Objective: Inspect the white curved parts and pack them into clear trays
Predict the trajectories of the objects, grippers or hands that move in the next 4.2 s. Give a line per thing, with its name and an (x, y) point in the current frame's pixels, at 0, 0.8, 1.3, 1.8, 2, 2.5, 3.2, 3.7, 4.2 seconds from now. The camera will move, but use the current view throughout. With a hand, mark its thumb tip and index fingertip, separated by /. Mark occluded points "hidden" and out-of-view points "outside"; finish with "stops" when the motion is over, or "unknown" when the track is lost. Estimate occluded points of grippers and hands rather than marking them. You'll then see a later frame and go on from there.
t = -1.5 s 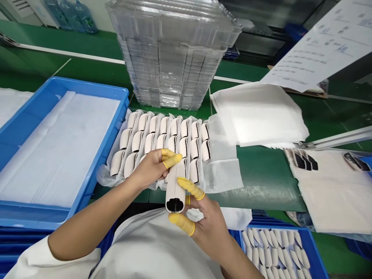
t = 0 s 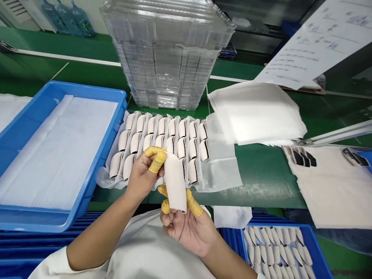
white curved plastic part: (175, 182) (183, 176) (179, 184) (180, 184) (178, 176) (179, 179) (182, 204) (187, 176) (197, 195)
left hand: (168, 150)/(165, 157) (172, 183)/(167, 151) (171, 167)/(167, 151) (167, 169)/(168, 152) (175, 180)/(165, 144) (170, 177)/(177, 151) (168, 197)/(189, 188) (174, 171)/(185, 159) (179, 180)/(179, 156)
right hand: (185, 185)/(163, 194) (184, 195)/(189, 169) (183, 207)/(184, 171) (187, 206)/(184, 171) (181, 202)/(186, 174) (180, 201)/(186, 182) (185, 227)/(187, 221) (193, 200)/(192, 188) (199, 217)/(187, 202)

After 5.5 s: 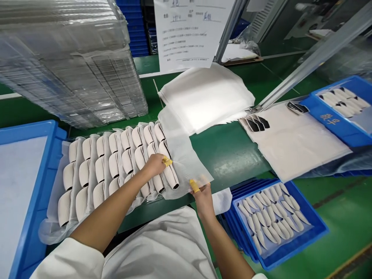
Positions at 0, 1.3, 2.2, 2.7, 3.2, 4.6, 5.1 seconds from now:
thin white foam sheet: (206, 96) (206, 96) (206, 97) (184, 95) (119, 156) (133, 164) (127, 172)
left hand: (170, 161)/(169, 164) (173, 185)/(177, 179) (166, 206)/(170, 193) (156, 198)/(154, 179) (99, 193)/(105, 187) unknown
right hand: (189, 178)/(196, 176) (195, 131)/(194, 128) (200, 112)/(204, 108) (181, 115)/(182, 114) (96, 193)/(98, 187) (127, 131)/(129, 121) (165, 126)/(175, 110)

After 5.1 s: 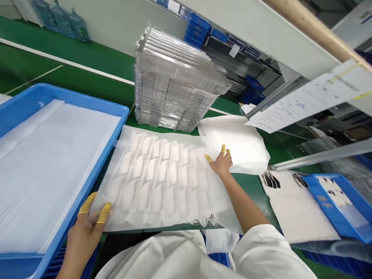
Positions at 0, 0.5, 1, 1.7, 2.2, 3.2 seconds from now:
clear ribbed plastic tray: (181, 58) (181, 58) (181, 58) (181, 58) (193, 63) (188, 76)
right hand: (207, 155)/(219, 146) (218, 177)/(222, 174) (156, 145)/(159, 135) (152, 124)/(153, 119) (187, 76)/(185, 83) (176, 87)/(175, 87)

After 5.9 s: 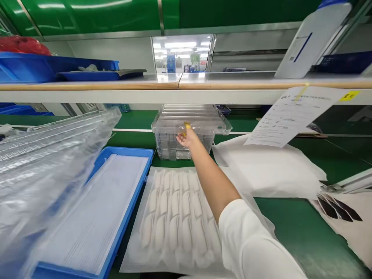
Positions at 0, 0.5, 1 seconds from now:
right hand: (185, 120)/(182, 124) (187, 117)/(182, 126) (146, 190)/(144, 174)

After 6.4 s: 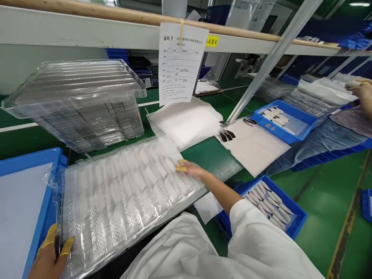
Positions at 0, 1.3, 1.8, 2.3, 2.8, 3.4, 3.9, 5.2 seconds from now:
clear ribbed plastic tray: (128, 201) (130, 196) (129, 192) (128, 186) (128, 186) (128, 186) (128, 186) hidden
thin white foam sheet: (186, 122) (186, 122) (187, 120) (188, 118) (184, 119) (163, 141) (125, 173) (109, 185)
left hand: (71, 236)/(62, 227) (66, 225)/(62, 215) unknown
right hand: (177, 162)/(175, 162) (170, 142)/(171, 142) (177, 131)/(178, 132) (173, 131)/(174, 128) (169, 135)/(172, 136) (137, 171)/(144, 173) (97, 217)/(95, 211) (79, 162)/(80, 157)

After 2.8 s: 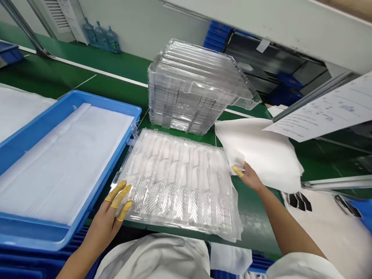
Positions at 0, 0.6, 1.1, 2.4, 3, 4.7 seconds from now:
thin white foam sheet: (259, 153) (234, 171) (182, 177) (164, 176) (161, 180) (181, 184)
blue tray with white lining: (64, 163) (64, 163) (64, 163) (64, 163) (64, 163) (45, 156)
left hand: (127, 206)/(130, 187) (129, 206)/(144, 190) (126, 196)/(133, 187) (119, 196)/(124, 182) (109, 209)/(119, 204) outside
right hand: (232, 161)/(233, 163) (197, 186)/(197, 190) (149, 204)/(147, 193) (151, 137)/(152, 133) (145, 140)/(147, 135) unknown

